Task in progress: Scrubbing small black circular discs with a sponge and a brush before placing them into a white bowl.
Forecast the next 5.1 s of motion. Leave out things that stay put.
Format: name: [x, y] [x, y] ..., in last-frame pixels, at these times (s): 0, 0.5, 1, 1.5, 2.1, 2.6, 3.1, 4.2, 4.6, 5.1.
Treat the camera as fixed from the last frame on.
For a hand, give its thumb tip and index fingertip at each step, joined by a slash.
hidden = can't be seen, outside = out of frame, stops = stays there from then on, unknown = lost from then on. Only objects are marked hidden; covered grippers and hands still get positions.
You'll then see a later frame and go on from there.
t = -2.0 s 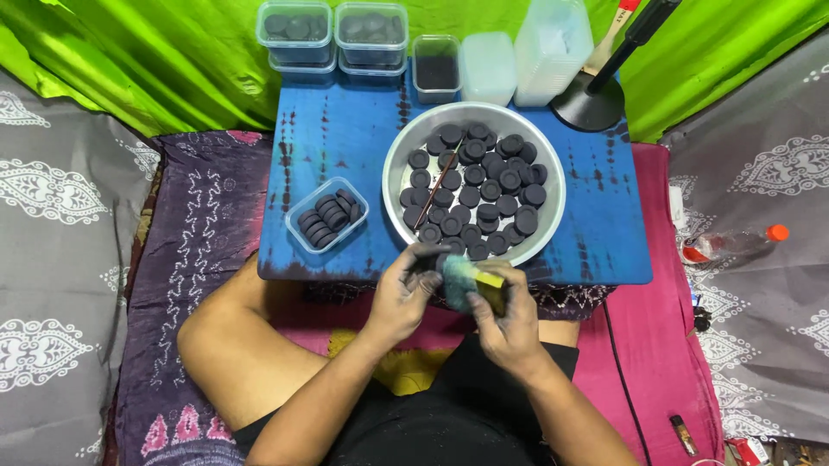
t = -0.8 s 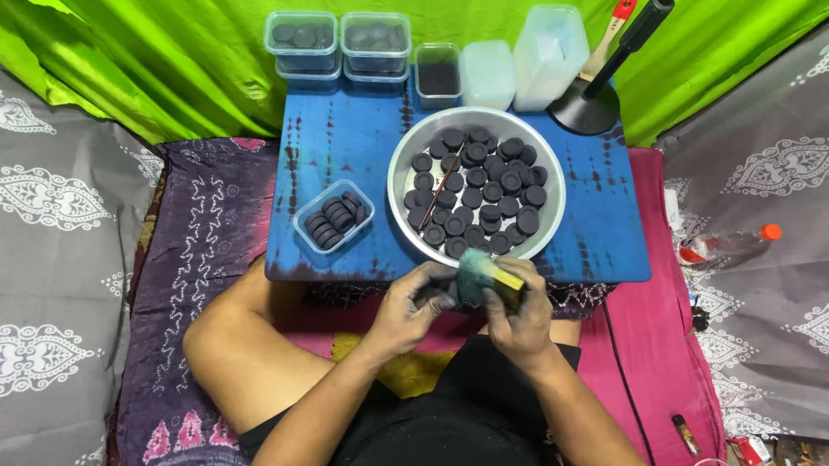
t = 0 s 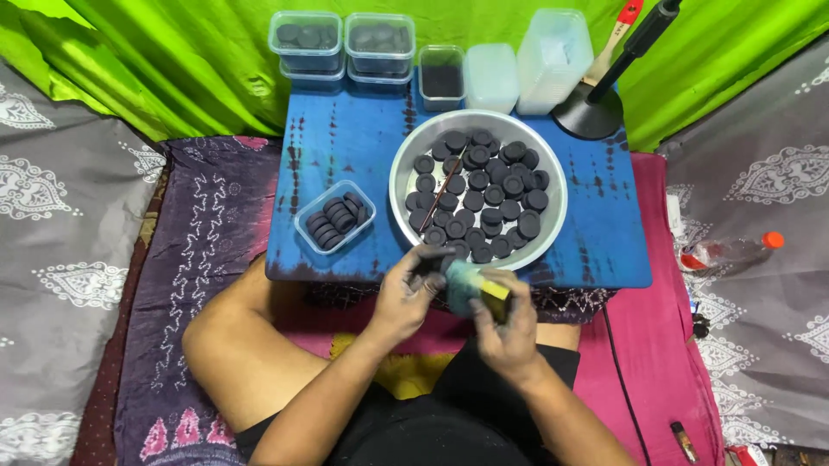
teal scrubbing brush with yellow-gold grip: [475, 290] [505, 285] [488, 292] [495, 286] [479, 303] [504, 285] [478, 302] [484, 307] [501, 299] [484, 291]
small black disc: [437, 265] [448, 296] [439, 279] [442, 290] [439, 278] [447, 297] [438, 276] [442, 288] [450, 300] [435, 284]
left hand: [453, 275]/[452, 252] [473, 310]/[470, 284] [459, 288]/[457, 261] [467, 302]/[465, 275] [449, 289]/[452, 267] [467, 312]/[464, 284] [449, 291]/[453, 265] [454, 301]/[457, 277] [466, 312]/[469, 286] [443, 281]/[452, 264]
right hand: [472, 302]/[491, 282] [502, 294]/[523, 277] [484, 305]/[506, 288] [491, 294]/[513, 277] [482, 317]/[497, 296] [499, 295]/[522, 279] [480, 317]/[492, 294] [483, 322]/[500, 300] [500, 310]/[517, 291] [487, 302]/[500, 282]

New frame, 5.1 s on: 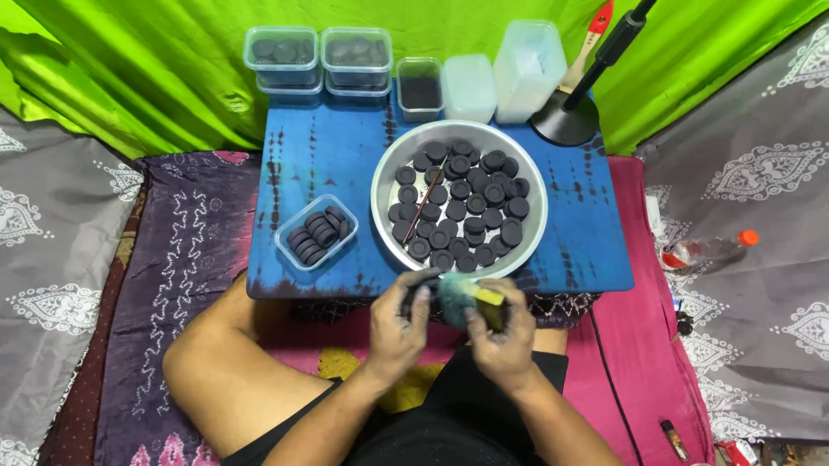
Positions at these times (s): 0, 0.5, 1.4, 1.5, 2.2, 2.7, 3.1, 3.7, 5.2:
teal scrubbing brush with yellow-gold grip: [469, 299] [484, 300] [468, 307] [479, 306] [481, 296] [466, 305] [472, 314] [475, 308] [460, 314]
left hand: [427, 291]/[436, 273] [455, 307]/[452, 291] [434, 284]/[434, 269] [445, 299]/[443, 278] [450, 310]/[447, 290] [435, 288]/[433, 271] [438, 294]/[437, 280] [439, 292]/[435, 273] [426, 299]/[414, 279]
right hand: [472, 310]/[485, 289] [483, 306]/[500, 291] [464, 315]/[483, 298] [477, 309]/[494, 293] [478, 302]/[495, 286] [464, 315]/[480, 297] [475, 320]/[486, 302] [476, 315]/[487, 299] [461, 322]/[474, 301]

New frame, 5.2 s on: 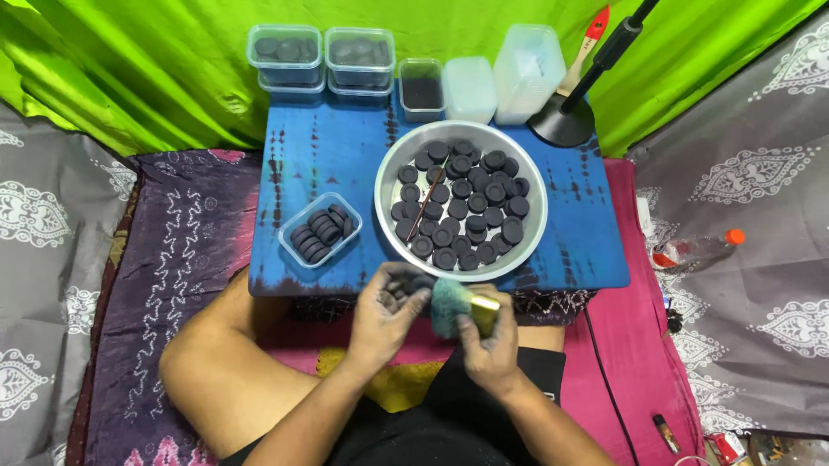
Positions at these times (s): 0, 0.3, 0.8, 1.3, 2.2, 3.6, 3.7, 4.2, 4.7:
teal scrubbing brush with yellow-gold grip: [462, 309] [462, 312] [484, 296] [461, 306] [494, 292] [456, 299] [460, 297] [479, 287] [478, 290]
small black disc: [414, 283] [415, 283] [428, 295] [415, 277] [439, 289] [409, 275] [410, 279] [317, 247] [319, 236]
left hand: [428, 295]/[416, 276] [428, 293]/[422, 274] [443, 306]/[437, 285] [427, 286]/[421, 267] [451, 299]/[442, 275] [422, 278]/[412, 262] [427, 285]/[419, 267] [335, 245]/[329, 233] [336, 239]/[328, 227]
right hand: [463, 317]/[476, 297] [462, 319]/[471, 299] [479, 305]/[493, 288] [457, 312]/[467, 299] [490, 301]/[508, 283] [450, 311]/[463, 293] [458, 306]/[470, 289] [480, 290]/[491, 273] [479, 295]/[489, 278]

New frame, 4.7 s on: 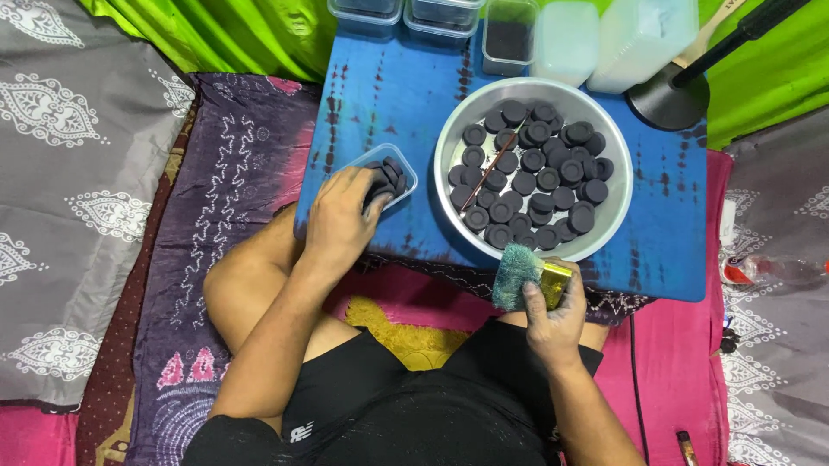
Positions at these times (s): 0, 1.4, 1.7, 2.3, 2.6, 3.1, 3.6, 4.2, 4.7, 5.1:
teal scrubbing brush with yellow-gold grip: [530, 278] [526, 277] [525, 277] [527, 275] [651, 247] [653, 239] [654, 232] stops
left hand: [388, 197]/[383, 183] [388, 198]/[376, 194] [385, 193]/[373, 191] [387, 192]/[382, 188] [370, 178]/[373, 173] [384, 216]/[379, 186] [381, 210]/[381, 193] stops
right hand: [529, 282]/[543, 266] [524, 279]/[537, 261] [522, 279]/[537, 261] [526, 277]/[539, 258] [654, 248]/[686, 227] [609, 197]/[627, 181] [395, 197]/[387, 187] [385, 187]/[382, 183] [414, 205]/[403, 182] [402, 204]/[399, 190]

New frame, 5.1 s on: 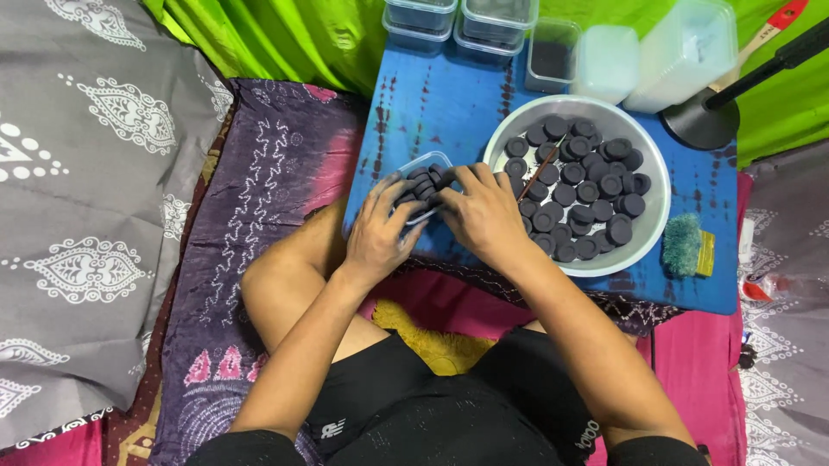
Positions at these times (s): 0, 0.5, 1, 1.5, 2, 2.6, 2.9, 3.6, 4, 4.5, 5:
thin paintbrush with reddish-brown handle: [538, 172] [538, 172] [538, 172] [538, 172] [610, 198] [684, 211] [745, 284] [719, 332] [697, 329] [692, 329] [684, 339]
small black disc: hidden hidden hidden hidden hidden hidden [583, 215] [564, 245] [561, 255] stops
left hand: [426, 216]/[423, 201] [428, 229]/[428, 195] [431, 226]/[433, 199] [513, 208]/[513, 191] [556, 248]/[548, 230] [567, 216]/[582, 204] [580, 222]/[599, 195] [560, 242]/[577, 221] [564, 255]/[575, 235] stops
right hand: [446, 212]/[444, 199] [478, 215]/[474, 191] [679, 242]/[681, 227] [690, 253]/[714, 222] [587, 216]/[587, 184] [654, 194]/[656, 179] [658, 243]/[646, 243] [622, 284]/[609, 278] [628, 288]/[611, 275] [633, 289]/[613, 276] [626, 292]/[609, 277]

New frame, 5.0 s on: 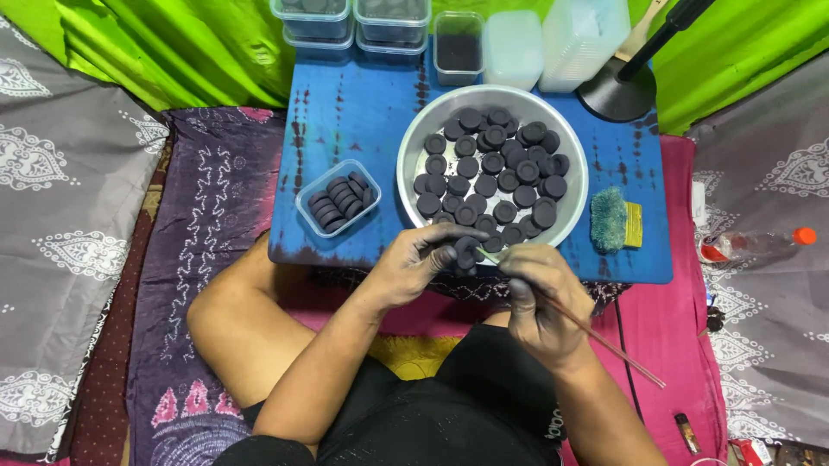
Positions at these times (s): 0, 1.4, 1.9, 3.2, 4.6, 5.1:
teal scrubbing brush with yellow-gold grip: [615, 220] [615, 220] [628, 245] [430, 285] [491, 242] [454, 251]
thin paintbrush with reddish-brown handle: [575, 320] [567, 153] stops
small black disc: [466, 252] [478, 222] [462, 226] [415, 250] [413, 243] [413, 255]
left hand: [459, 247]/[482, 230] [474, 218]/[490, 210] [475, 236]/[475, 208] [410, 252]/[420, 233] [399, 243]/[421, 228] [430, 263]/[429, 240]
right hand: [514, 280]/[503, 266] [636, 169]/[602, 128] [614, 253]/[649, 224] [431, 286]/[438, 264] [477, 251]/[513, 221] [449, 263]/[465, 236]

